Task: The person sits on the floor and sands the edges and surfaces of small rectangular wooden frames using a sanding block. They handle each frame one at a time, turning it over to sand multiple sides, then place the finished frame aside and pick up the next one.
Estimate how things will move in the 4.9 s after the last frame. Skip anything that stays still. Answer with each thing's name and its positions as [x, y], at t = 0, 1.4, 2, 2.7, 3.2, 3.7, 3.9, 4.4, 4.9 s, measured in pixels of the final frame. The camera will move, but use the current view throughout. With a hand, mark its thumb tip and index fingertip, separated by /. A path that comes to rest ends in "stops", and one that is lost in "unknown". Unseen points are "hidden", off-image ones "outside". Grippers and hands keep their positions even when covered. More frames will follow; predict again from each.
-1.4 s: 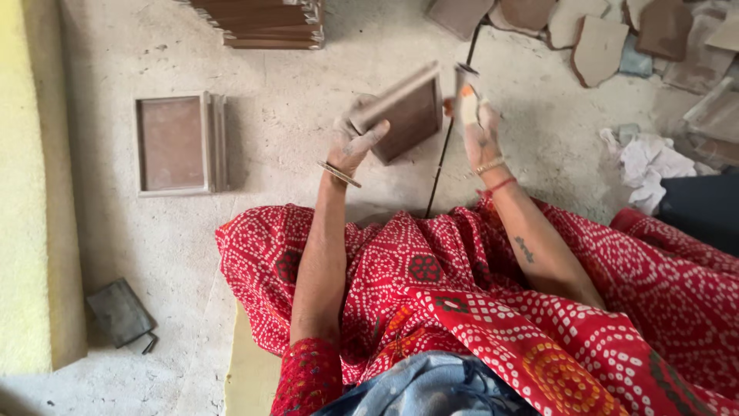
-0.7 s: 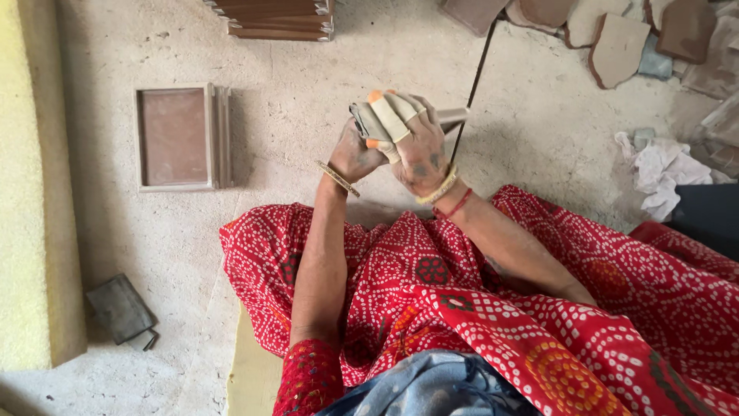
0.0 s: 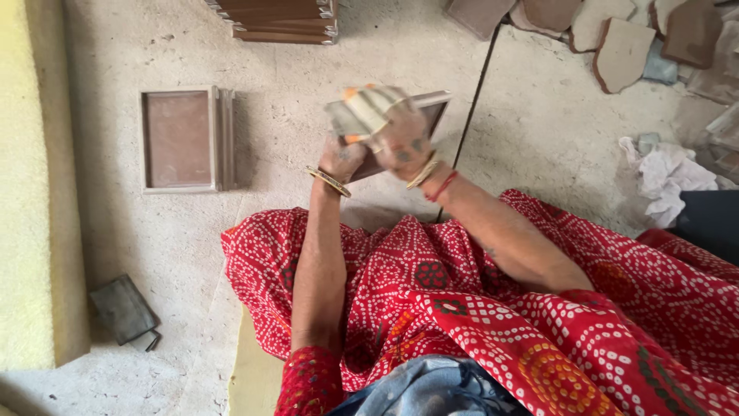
grey sanding block: [346, 120] [426, 110] [450, 92] [364, 116] [399, 114] [394, 113] [399, 113] [412, 110] [411, 110]
dusty rectangular wooden frame: [395, 134] [404, 135] [401, 133] [414, 116] [418, 135] [412, 127] [412, 126] [417, 129] [419, 129]
stack of dusty wooden frames: [185, 139] [185, 139] [185, 139] [185, 139] [185, 139] [196, 117] [200, 117] [205, 145] [192, 263]
left hand: [374, 137]/[373, 119] [387, 145]/[388, 128] [379, 139]/[374, 120] [412, 152]/[410, 130] [260, 123]/[224, 95] [202, 139]/[162, 136] [210, 141]/[173, 140] [215, 162]/[210, 166] [180, 297]/[142, 276]
right hand: [357, 130]/[357, 102] [436, 124]/[437, 95] [452, 107]/[446, 97] [388, 133]/[394, 99] [409, 127]/[409, 94] [402, 129]/[402, 91] [406, 131]/[406, 91] [422, 126]/[421, 86] [423, 128]/[420, 85]

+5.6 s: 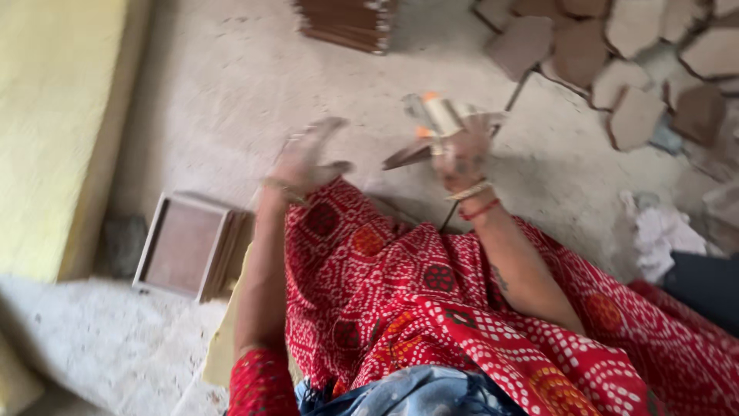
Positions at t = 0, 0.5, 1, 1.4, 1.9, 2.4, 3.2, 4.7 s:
grey sanding block: [419, 113] [476, 112] [427, 118] [392, 124] [512, 158] [505, 165] [502, 165] [506, 153]
dusty rectangular wooden frame: [445, 141] [443, 136] [436, 140] [449, 139] [465, 137] [426, 133] [420, 131] [167, 179]
left hand: [346, 168]/[339, 123] [435, 145]/[434, 130] [424, 140]/[425, 124] [429, 145]/[430, 136] [441, 140]/[439, 120] [399, 113]/[404, 106] [404, 139]/[406, 123] [186, 200]/[168, 186]
right hand: [434, 138]/[442, 114] [480, 124]/[485, 102] [422, 135]/[430, 108] [410, 144]/[406, 116] [518, 164]/[513, 155] [515, 160]/[499, 154] [511, 163]/[496, 158] [513, 142]/[505, 136]

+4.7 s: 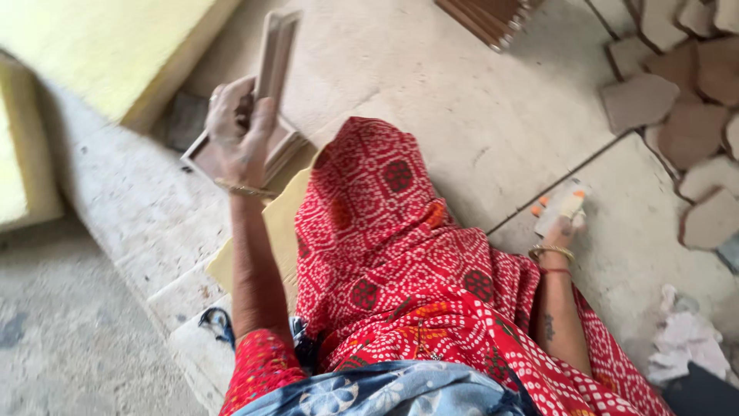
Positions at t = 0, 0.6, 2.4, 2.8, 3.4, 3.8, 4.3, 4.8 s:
grey sanding block: [561, 205] [567, 199] [545, 210] [545, 207] [568, 189] [538, 160] [529, 144] [519, 135]
dusty rectangular wooden frame: [273, 75] [224, 143] [234, 149] stops
dark brown rectangular wooden frame: hidden hidden hidden outside [498, 154] [504, 164] [496, 156] [491, 157]
left hand: [266, 106]/[257, 86] [259, 162]/[255, 156] unknown
right hand: [574, 196]/[567, 188] [585, 190]/[575, 184] [554, 211]/[545, 204] [548, 212]/[544, 203] [573, 192]/[567, 179] [523, 181]/[549, 155] [515, 168]/[541, 135] [518, 167]/[529, 135]

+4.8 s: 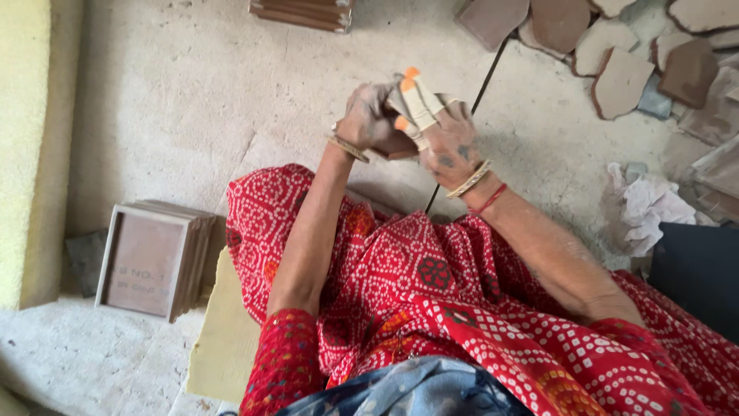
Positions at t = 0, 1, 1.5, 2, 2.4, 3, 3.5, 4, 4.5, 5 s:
grey sanding block: [402, 98] [400, 100] [460, 72] [396, 100] [391, 115] [458, 93] [413, 113] [431, 108] [425, 89] [459, 89]
dark brown rectangular wooden frame: [396, 127] [391, 131] [411, 113] [422, 112] [421, 127] [415, 123] [406, 124] [399, 118] [403, 125] [414, 125]
left hand: [402, 116]/[392, 110] [409, 116]/[402, 104] [403, 109]/[391, 106] [421, 114]/[415, 116] [428, 123]/[417, 112] [415, 125]/[416, 114] [414, 125]/[408, 118] [407, 114]/[404, 109] [421, 123]/[413, 117] [433, 119]/[431, 112]
right hand: [419, 128]/[411, 94] [408, 126]/[411, 89] [466, 105]/[459, 92] [431, 130]/[414, 94] [426, 138]/[405, 107] [482, 133]/[477, 100] [442, 133]/[420, 101] [461, 127]/[445, 108] [448, 135]/[442, 98] [474, 124]/[473, 93]

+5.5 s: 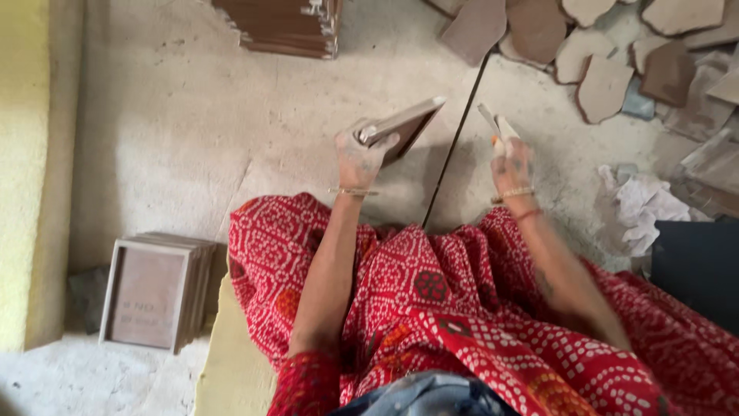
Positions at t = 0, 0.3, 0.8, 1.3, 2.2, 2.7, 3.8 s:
grey sanding block: [490, 120] [437, 102] [411, 134] [427, 132] [420, 126] [408, 121] [419, 111]
dark brown rectangular wooden frame: [401, 131] [399, 137] [394, 143] [402, 139] [403, 138] [400, 138] [404, 147]
left hand: [398, 135]/[389, 125] [394, 140]/[389, 130] [418, 152]/[411, 141] [424, 138]/[416, 130] [421, 142]/[409, 130] [428, 149]/[420, 132] [411, 136]/[408, 115]
right hand: [502, 149]/[508, 131] [461, 148]/[462, 150] [432, 157]/[421, 134] [440, 151]/[434, 127] [439, 143]/[427, 119] [434, 141]/[416, 114] [431, 147]/[427, 121]

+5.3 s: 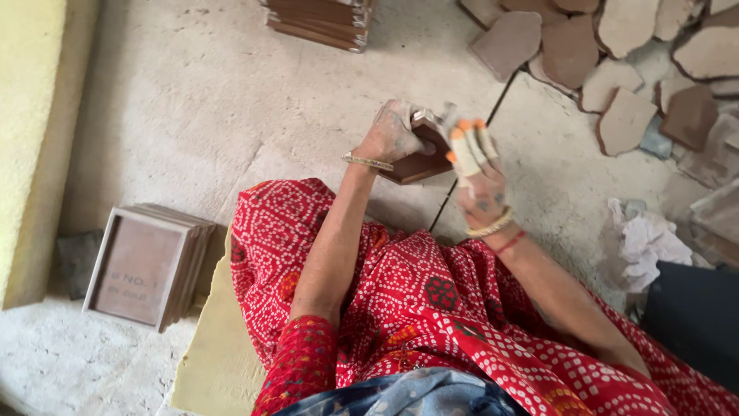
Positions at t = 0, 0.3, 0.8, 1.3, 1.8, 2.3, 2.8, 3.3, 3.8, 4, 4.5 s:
grey sanding block: [451, 125] [410, 114] [494, 117] [441, 111] [431, 119] [402, 118] [406, 117] [407, 119] [503, 147] [456, 137] [449, 136]
dark brown rectangular wooden frame: [420, 150] [403, 154] [422, 132] [409, 144] [417, 150] [423, 151] [422, 153] [421, 155] [416, 141] [411, 140] [410, 141]
left hand: [423, 141]/[426, 131] [421, 144]/[421, 126] [416, 135]/[407, 126] [401, 156]/[404, 145] [409, 153]/[414, 138] [416, 153]/[405, 142] [422, 159]/[403, 129] [414, 158]/[396, 136] [399, 139]/[387, 125] [401, 140]/[391, 123] [406, 144]/[401, 124]
right hand: [453, 152]/[456, 130] [436, 146]/[433, 126] [506, 163]/[505, 158] [452, 152]/[450, 157] [449, 161]/[438, 139] [422, 152]/[418, 131] [426, 152]/[423, 130] [422, 151]/[421, 131] [517, 170]/[519, 149] [473, 158]/[478, 141] [452, 151]/[455, 138]

